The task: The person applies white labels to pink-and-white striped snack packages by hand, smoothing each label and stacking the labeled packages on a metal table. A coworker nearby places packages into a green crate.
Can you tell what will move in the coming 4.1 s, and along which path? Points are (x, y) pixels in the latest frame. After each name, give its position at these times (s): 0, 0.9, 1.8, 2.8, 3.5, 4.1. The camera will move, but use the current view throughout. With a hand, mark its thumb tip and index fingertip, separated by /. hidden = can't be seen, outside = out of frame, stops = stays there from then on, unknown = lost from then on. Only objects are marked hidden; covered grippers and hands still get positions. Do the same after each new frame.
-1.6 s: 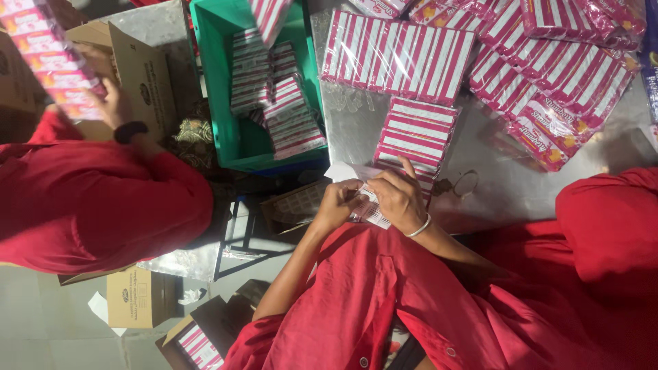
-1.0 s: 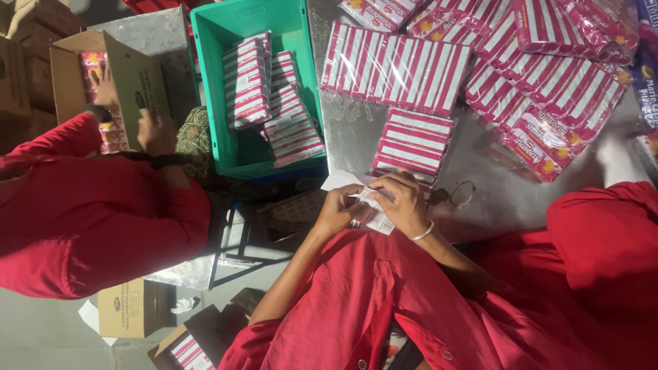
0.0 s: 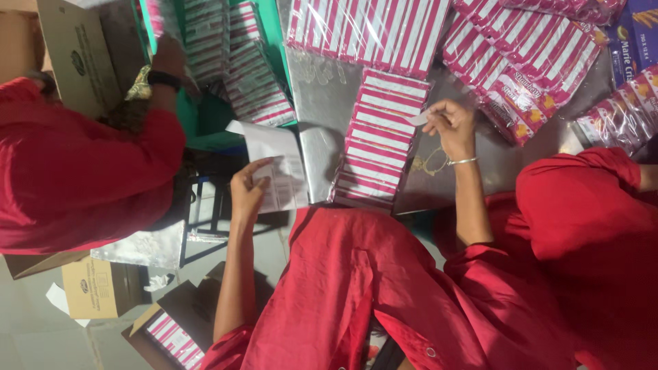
white barcode label sheet: (273, 166) (305, 103) (299, 119) (240, 177) (285, 137) (304, 158)
pink-and-white striped snack package: (378, 141) (378, 141) (372, 147) (229, 54) stops
pink-and-white striped snack package: (365, 29) (365, 29) (365, 29) (370, 33) (356, 143) (322, 173)
small white barcode label: (418, 119) (374, 137) (374, 149) hidden (212, 49) (212, 49)
left hand: (267, 181)/(266, 154) (368, 142)/(332, 117) (362, 149)/(324, 124) (269, 191)/(231, 178) (288, 171)/(263, 129) (296, 189)/(268, 152)
right hand: (428, 113)/(428, 112) (386, 137)/(382, 136) (380, 172)/(387, 145) (293, 32)/outside (365, 144)/(382, 120) (315, 162)/(325, 143)

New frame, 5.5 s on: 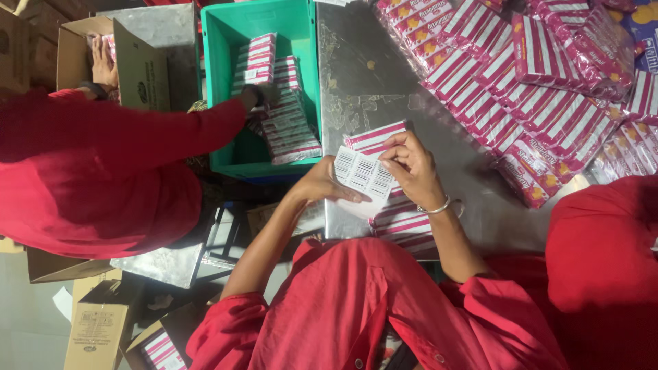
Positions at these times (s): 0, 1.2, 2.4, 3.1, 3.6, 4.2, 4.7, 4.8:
white barcode label sheet: (362, 180) (359, 196) (363, 183) (388, 211) (388, 212) (395, 207) (464, 188) (470, 203)
small white barcode label: hidden hidden hidden hidden hidden (363, 178) (350, 171) (352, 170)
left hand: (357, 201)/(368, 177) (366, 205)/(363, 180) (379, 204)/(370, 190) (375, 201)/(375, 192) (360, 192)/(360, 187) (348, 179)/(348, 181) (334, 168)/(331, 171) (340, 173)/(337, 170)
right hand: (383, 161)/(387, 145) (378, 202)/(377, 192) (389, 199)/(389, 192) (393, 196)/(390, 192) (404, 192)/(402, 190) (421, 187)/(413, 181) (493, 182)/(499, 171) (495, 189)/(503, 177)

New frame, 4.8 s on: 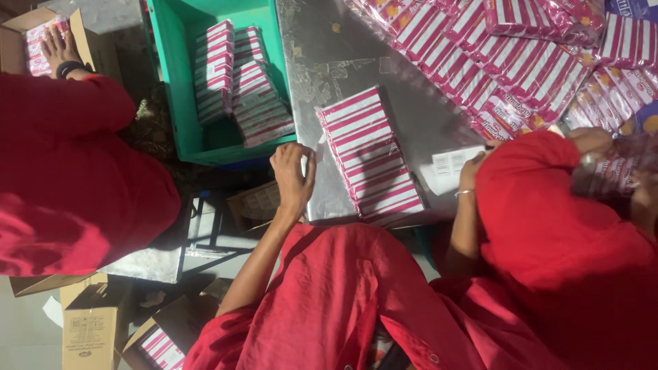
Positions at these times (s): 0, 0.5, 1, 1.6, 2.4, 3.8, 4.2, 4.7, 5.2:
white barcode label sheet: (452, 170) (392, 203) (328, 249) (329, 244) (324, 247) (319, 237) (312, 255) (307, 218) (294, 232)
pink-and-white striped snack package: (370, 156) (370, 156) (370, 156) (370, 156) (370, 156) (373, 178) (340, 144) (229, 64) (229, 64)
pink-and-white striped snack package: hidden hidden hidden hidden hidden (407, 6) (407, 6) outside (367, 48)
small white barcode label: (327, 150) (363, 132) (396, 186) (382, 190) (375, 185) (366, 186) (334, 149) (228, 56) (228, 56)
left hand: (314, 154)/(310, 152) (346, 145)/(350, 141) (377, 201)/(385, 192) (365, 206)/(377, 195) (356, 229)/(369, 202) (357, 197)/(360, 190) (346, 200)/(353, 220) (303, 218)/(334, 203) (301, 218)/(313, 201)
right hand: (477, 153)/(484, 140) (383, 189)/(381, 177) (366, 226)/(364, 221) (393, 187)/(395, 174) (380, 188)/(392, 179) (379, 188)/(402, 175) (343, 155)/(350, 143) (301, 25)/(313, 1) (362, 65)/(364, 23)

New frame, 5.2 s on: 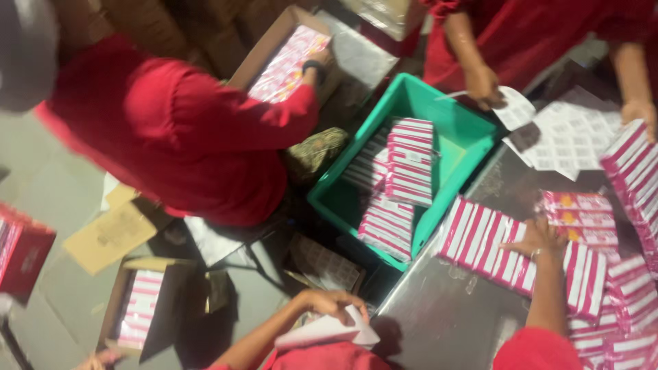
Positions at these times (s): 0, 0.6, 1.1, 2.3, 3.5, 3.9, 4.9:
white barcode label sheet: (329, 331) (352, 285) (421, 301) outside outside outside (327, 273)
pink-and-white striped snack package: (519, 255) (446, 333) (420, 320) stops
left hand: (346, 327)/(366, 321) (325, 280)/(339, 256) (384, 300)/(398, 261) (408, 359)/(413, 348) (392, 361)/(402, 357) (391, 362)/(410, 358) (323, 278)/(338, 269)
right hand: (496, 247)/(528, 218) (440, 326)/(427, 286) outside outside outside outside (472, 365)/(473, 363)

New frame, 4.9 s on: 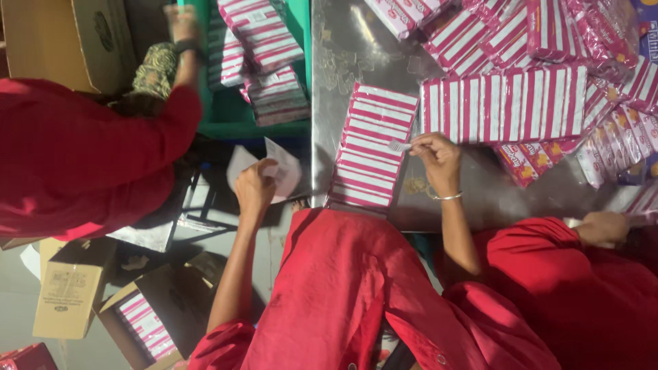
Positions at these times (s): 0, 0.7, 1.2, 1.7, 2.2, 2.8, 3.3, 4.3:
white barcode label sheet: (267, 173) (280, 191) (296, 186) (308, 185) (308, 188) (294, 190) (241, 213) (280, 157)
pink-and-white striped snack package: (373, 147) (373, 147) (373, 147) (373, 147) (373, 147) (354, 144) (205, 53) (205, 53)
pink-and-white striped snack package: hidden (464, 68) (464, 68) (464, 68) (464, 68) (464, 68) (464, 68) (374, 143)
small white barcode label: (399, 146) (401, 140) (367, 159) (367, 166) (364, 161) (362, 155) hidden hidden
left hand: (267, 179)/(274, 162) (292, 168)/(291, 170) (335, 165)/(326, 169) (363, 165)/(340, 167) (359, 168)/(341, 167) (334, 172)/(323, 174) (244, 192)/(242, 191) (278, 161)/(278, 140)
right hand: (416, 144)/(415, 141) (414, 147)/(413, 143) (377, 159)/(375, 158) (373, 165)/(370, 164) (362, 194)/(367, 166) (361, 173)/(395, 161) (281, 88)/(311, 57) (368, 145)/(387, 123)

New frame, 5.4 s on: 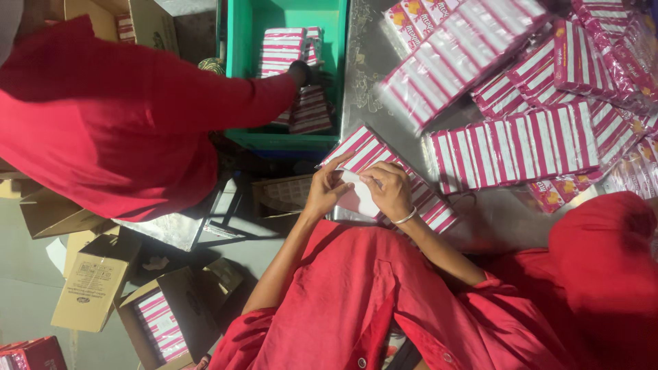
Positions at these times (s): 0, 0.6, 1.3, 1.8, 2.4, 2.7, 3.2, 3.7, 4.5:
white barcode label sheet: (355, 197) (359, 195) (299, 236) (325, 237) (325, 244) (328, 246) (323, 244) (294, 224) (275, 205)
pink-and-white striped snack package: (389, 185) (389, 185) (389, 185) (389, 185) (389, 185) (389, 185) (369, 186) (365, 194) (303, 105)
small white barcode label: hidden hidden (391, 166) (373, 188) (368, 194) (368, 193) (370, 194) (363, 204) hidden
left hand: (353, 188)/(353, 152) (350, 191)/(360, 165) (298, 213)/(303, 208) (370, 200)/(354, 215) (367, 200)/(357, 213) (361, 213)/(357, 213) (359, 209)/(356, 210) (293, 212)/(284, 195) (267, 202)/(265, 202)
right hand: (362, 176)/(363, 175) (370, 174)/(372, 172) (408, 173)/(403, 167) (375, 188)/(369, 171) (372, 193)/(370, 174) (377, 186)/(388, 157) (383, 170)/(395, 162) (373, 194)/(380, 168) (422, 78)/(469, 61)

